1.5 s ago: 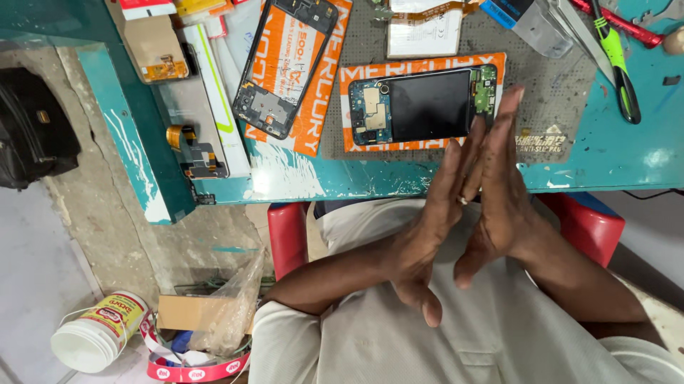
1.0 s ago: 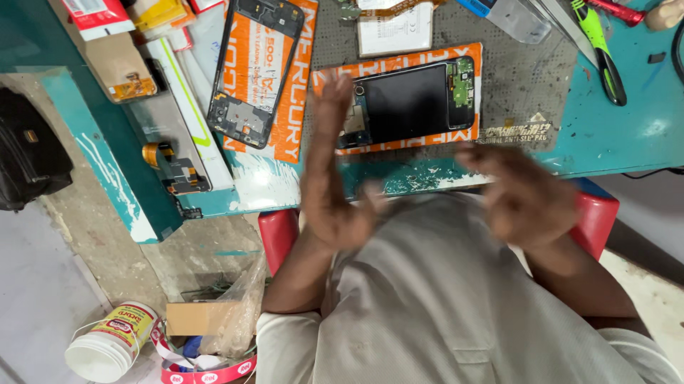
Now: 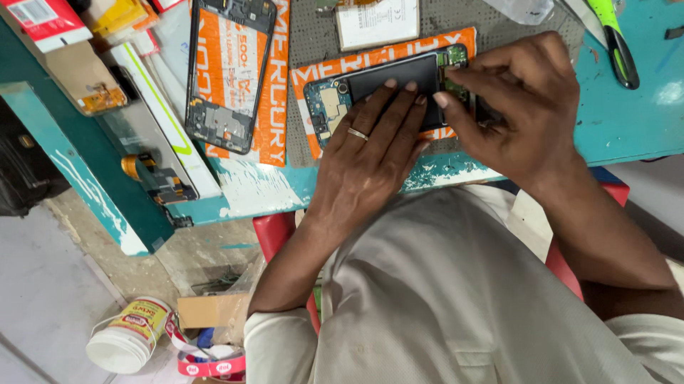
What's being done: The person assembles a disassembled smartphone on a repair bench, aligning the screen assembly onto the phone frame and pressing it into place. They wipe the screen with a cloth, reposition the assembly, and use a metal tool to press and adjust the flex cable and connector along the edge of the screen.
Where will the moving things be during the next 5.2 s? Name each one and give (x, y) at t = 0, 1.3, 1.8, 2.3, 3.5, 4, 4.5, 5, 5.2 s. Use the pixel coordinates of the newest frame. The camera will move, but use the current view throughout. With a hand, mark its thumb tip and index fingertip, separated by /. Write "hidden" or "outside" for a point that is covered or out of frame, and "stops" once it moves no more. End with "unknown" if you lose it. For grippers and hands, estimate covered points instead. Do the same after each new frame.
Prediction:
left hand: (424, 138)/(419, 98) (382, 141)/(414, 81) (384, 140)/(420, 79) (392, 150)/(416, 82) (396, 146)/(418, 83) (398, 148)/(420, 83) (396, 140)/(419, 83) (382, 133)/(418, 83) (383, 134)/(419, 84)
right hand: (445, 95)/(455, 75) (440, 113)/(436, 87) (423, 136)/(443, 93) (421, 140)/(439, 89) (421, 151)/(442, 85) (424, 153)/(440, 85) (424, 154)/(443, 87) stops

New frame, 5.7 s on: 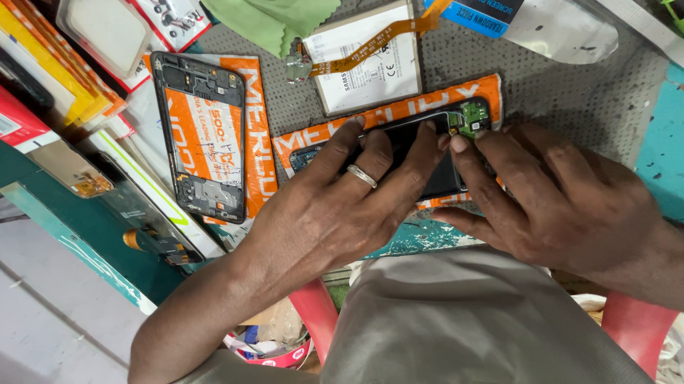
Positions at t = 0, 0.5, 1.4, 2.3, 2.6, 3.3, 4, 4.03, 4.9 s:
left hand: (386, 195)/(421, 137) (392, 193)/(415, 144) (395, 198)/(426, 139) (383, 196)/(423, 137) (387, 192)/(420, 133) (385, 186)/(423, 130) (386, 201)/(402, 148) (385, 202)/(402, 148) (395, 199)/(426, 133)
right hand: (446, 207)/(463, 133) (436, 209)/(469, 133) (446, 212)/(467, 138) (455, 234)/(477, 143) (453, 225)/(470, 135) (468, 230)/(482, 137) (448, 217)/(478, 130) (446, 217)/(479, 130) (431, 223)/(473, 138)

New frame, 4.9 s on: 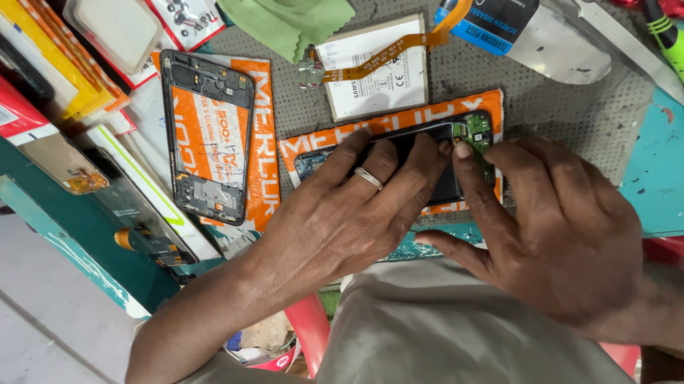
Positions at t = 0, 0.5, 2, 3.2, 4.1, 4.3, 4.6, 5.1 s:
opened smartphone with exposed circuit boards: (395, 162) (393, 163) (394, 166) (393, 149) (397, 149) stops
left hand: (394, 205)/(426, 142) (395, 205)/(436, 142) (404, 219)/(398, 146) (472, 222)/(458, 180) (459, 229)/(458, 190) (459, 234)/(460, 192) (456, 233)/(462, 191) (474, 230)/(466, 190)
right hand: (427, 230)/(470, 149) (432, 247)/(469, 155) (466, 212)/(491, 101) (519, 177)/(474, 167) (529, 171)/(485, 170) (521, 176)/(488, 171) (524, 182)/(499, 174) (517, 182)/(482, 170)

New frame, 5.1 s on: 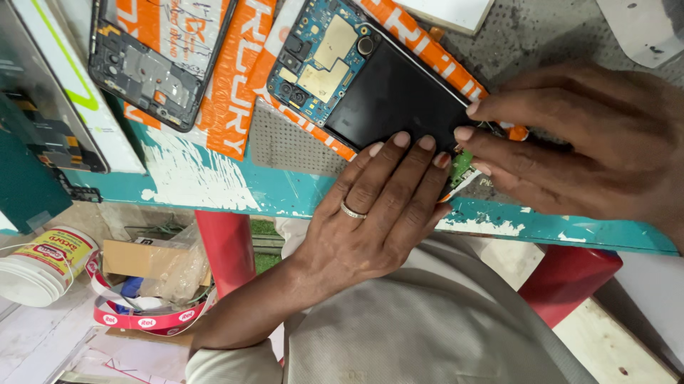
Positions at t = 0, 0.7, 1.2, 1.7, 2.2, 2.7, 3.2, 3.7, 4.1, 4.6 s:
left hand: (437, 200)/(443, 156) (441, 200)/(459, 161) (439, 201)/(461, 166) (440, 197)/(459, 162) (445, 205)/(452, 160) (444, 205)/(451, 160) (442, 203)/(449, 159) (429, 196)/(449, 157) (426, 196)/(443, 162) (423, 198)/(442, 159)
right hand: (490, 161)/(468, 136) (495, 170)/(485, 154) (509, 159)/(513, 136) (509, 173)/(492, 157) (500, 165)/(479, 148) (497, 163)/(479, 149) (499, 188)/(483, 148) (494, 182)/(480, 148) (488, 172)/(475, 143) (486, 174)/(472, 148)

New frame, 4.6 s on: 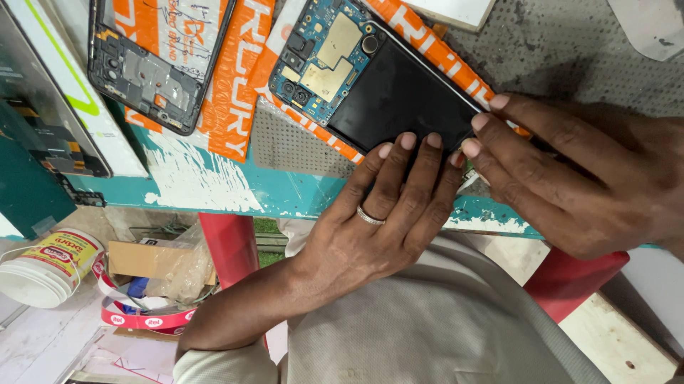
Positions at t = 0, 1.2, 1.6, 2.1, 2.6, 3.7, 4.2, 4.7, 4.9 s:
right hand: (487, 169)/(472, 142) (501, 159)/(485, 134) (500, 163)/(479, 140) (505, 167)/(486, 141) (484, 174)/(480, 134) (490, 180)/(477, 150) (484, 184)/(482, 150) (488, 190)/(484, 151) (492, 194)/(484, 150)

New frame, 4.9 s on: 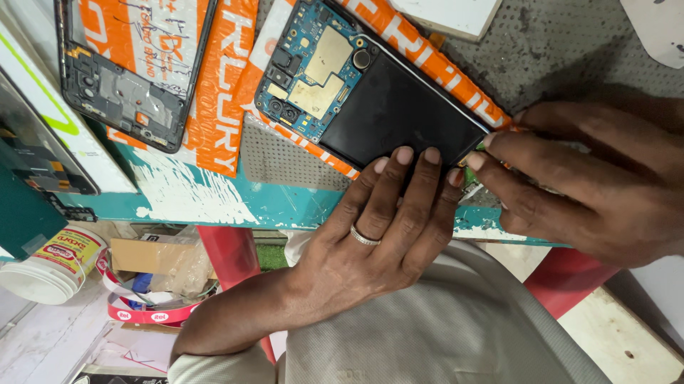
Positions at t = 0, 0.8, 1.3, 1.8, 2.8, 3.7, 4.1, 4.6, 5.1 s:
opened smartphone with exposed circuit boards: (376, 112) (374, 115) (376, 119) (380, 126) (380, 123) (384, 127) (385, 125) (390, 121) (391, 110)
left hand: (424, 210)/(438, 172) (418, 215)/(445, 163) (415, 215)/(443, 166) (421, 222)/(448, 173) (419, 220)/(449, 169) (427, 221)/(455, 173) (433, 217)/(466, 167) (433, 217)/(461, 170) (447, 226)/(445, 173)
right hand: (494, 200)/(486, 156) (512, 179)/(492, 150) (498, 167)/(502, 132) (488, 168)/(505, 139) (494, 157)/(506, 136) (500, 166)/(510, 140) (501, 170)/(514, 141) (511, 158)/(513, 133) (531, 170)/(523, 139)

